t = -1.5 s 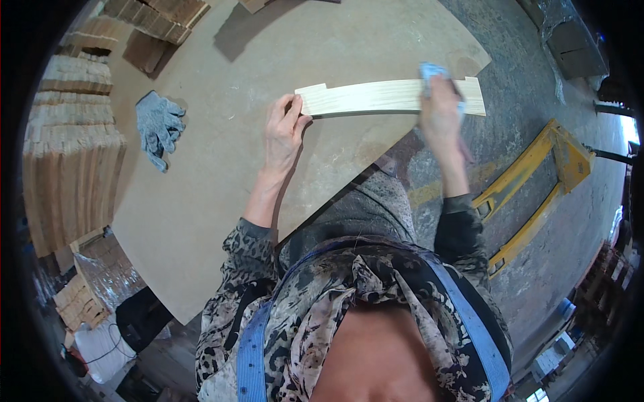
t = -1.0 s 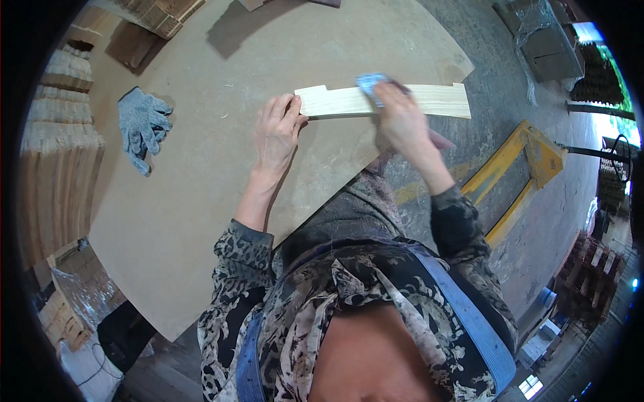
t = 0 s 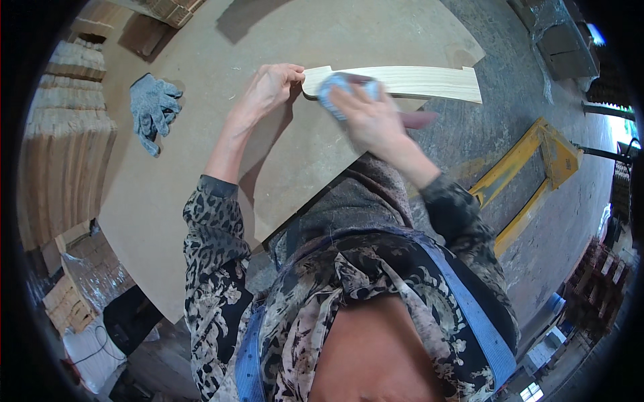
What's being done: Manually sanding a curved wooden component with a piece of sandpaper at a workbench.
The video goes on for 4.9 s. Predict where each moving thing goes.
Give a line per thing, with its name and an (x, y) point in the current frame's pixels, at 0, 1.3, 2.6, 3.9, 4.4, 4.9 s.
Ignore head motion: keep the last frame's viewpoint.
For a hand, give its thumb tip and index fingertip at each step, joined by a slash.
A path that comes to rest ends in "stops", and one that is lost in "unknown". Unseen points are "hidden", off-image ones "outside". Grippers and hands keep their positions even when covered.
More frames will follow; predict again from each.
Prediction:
curved pale wooden slat: (394, 81) (385, 57) (389, 58) (383, 61) (427, 51) (476, 52)
folded blue-backed sandpaper: (352, 92) (387, 62) (349, 89) (381, 96) (450, 85) (538, 89)
left hand: (298, 84)/(304, 76) (323, 111)/(313, 89) (322, 106)/(310, 99) (326, 108)/(315, 100) (394, 87)/(407, 46) (482, 75)/(494, 62)
right hand: (356, 113)/(342, 89) (389, 88)/(389, 69) (342, 117)/(335, 89) (379, 116)/(359, 95) (443, 89)/(450, 54) (522, 129)/(543, 87)

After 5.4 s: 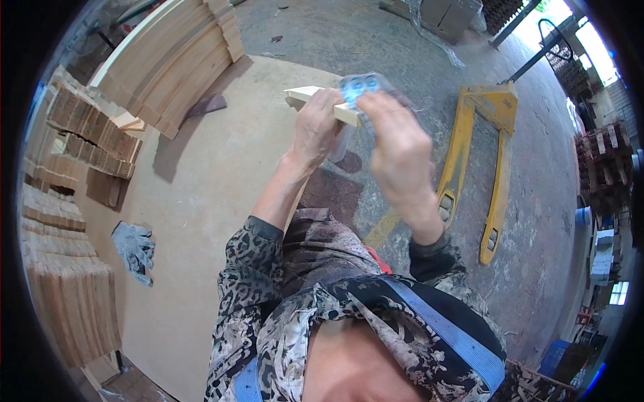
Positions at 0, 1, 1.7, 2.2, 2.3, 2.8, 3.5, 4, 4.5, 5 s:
curved pale wooden slat: (320, 102) (273, 156) (266, 180) (262, 180) (254, 177) (169, 151) (238, 139) (152, 23) (153, 18) (160, 11)
folded blue-backed sandpaper: (368, 95) (357, 109) (312, 151) (283, 181) (276, 196) (249, 147) (260, 153) stops
left hand: (348, 123)/(344, 101) (313, 123)/(314, 114) (237, 201)/(235, 197) (244, 198)/(236, 197) (236, 199)/(227, 198) (175, 205)/(175, 198) (231, 224)/(193, 186) (135, 88)/(110, 66) (123, 61)/(115, 45) (128, 54)/(120, 40)
right hand: (380, 131)/(362, 102) (355, 106)/(352, 82) (307, 167)/(297, 153) (299, 195)/(284, 183) (297, 202)/(281, 190) (259, 172)/(248, 146) (249, 115)/(248, 115) (268, 159)/(264, 152) (268, 163)/(264, 157) (269, 163)/(264, 157)

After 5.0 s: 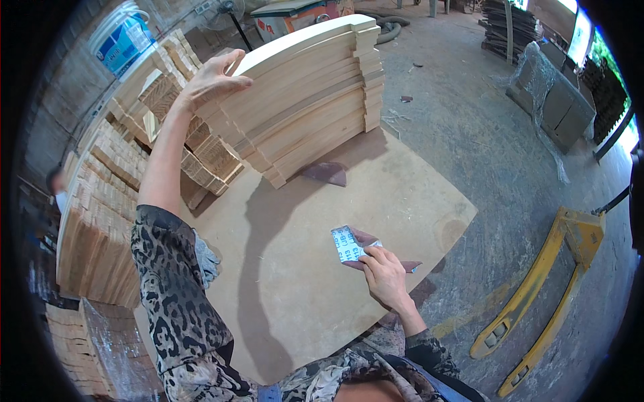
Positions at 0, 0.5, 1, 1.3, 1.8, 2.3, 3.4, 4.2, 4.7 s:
curved pale wooden slat: (299, 40) (255, 64) (214, 93) (193, 111) stops
folded blue-backed sandpaper: (359, 249) (360, 246) (363, 243) (361, 241) (381, 237) (388, 237) (391, 239) (388, 240) (385, 240)
left hand: (251, 82)/(245, 55) (224, 64)/(227, 65) (263, 188)/(259, 182) (294, 200)/(284, 189) (306, 194)/(298, 187) (303, 194)/(298, 185) (282, 180)/(279, 160) (276, 177)/(279, 161) (270, 156)/(261, 158)
right hand: (367, 266)/(365, 259) (369, 262)/(366, 256) (371, 259)/(368, 254) (372, 260)/(368, 253) (394, 257)/(391, 251) (401, 259)/(397, 253) stops

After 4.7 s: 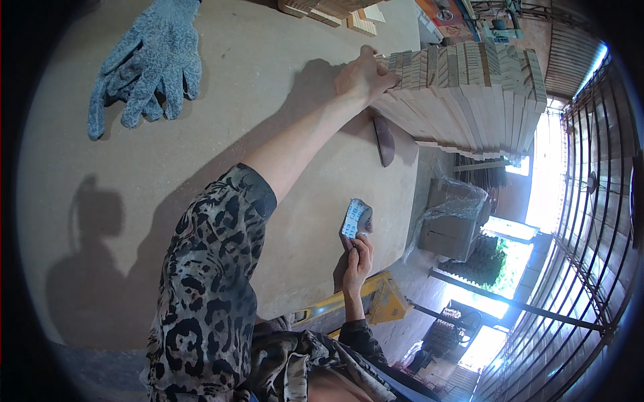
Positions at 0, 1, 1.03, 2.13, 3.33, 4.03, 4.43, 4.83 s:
folded blue-backed sandpaper: (356, 225) (354, 222) (354, 222) hidden (349, 220) (348, 195) (348, 225) (348, 225)
left hand: (395, 81)/(373, 55) (428, 78)/(411, 66) (429, 79)/(412, 65) (460, 76)/(444, 63) (493, 77)/(486, 49) (379, 251)/(390, 243) (377, 280)/(386, 266) (380, 288)/(383, 249)

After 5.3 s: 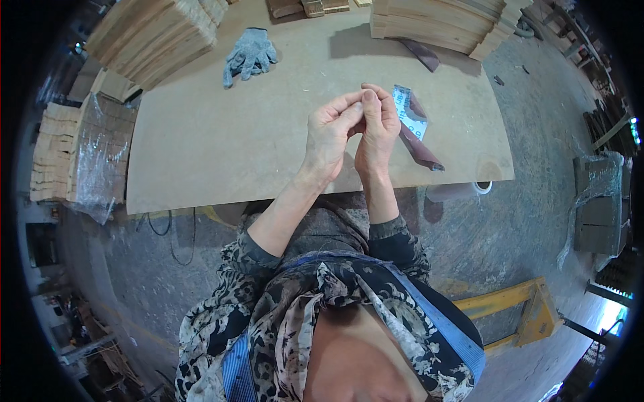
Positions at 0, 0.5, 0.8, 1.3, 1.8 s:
left hand: (364, 107)/(368, 95) (367, 152)/(375, 119) (341, 142)/(352, 120) (273, 117)/(285, 115) (207, 193)/(214, 184)
right hand: (366, 95)/(362, 89) (376, 118)/(365, 113) (341, 118)/(330, 115) (280, 126)/(281, 116) (315, 108)/(309, 93)

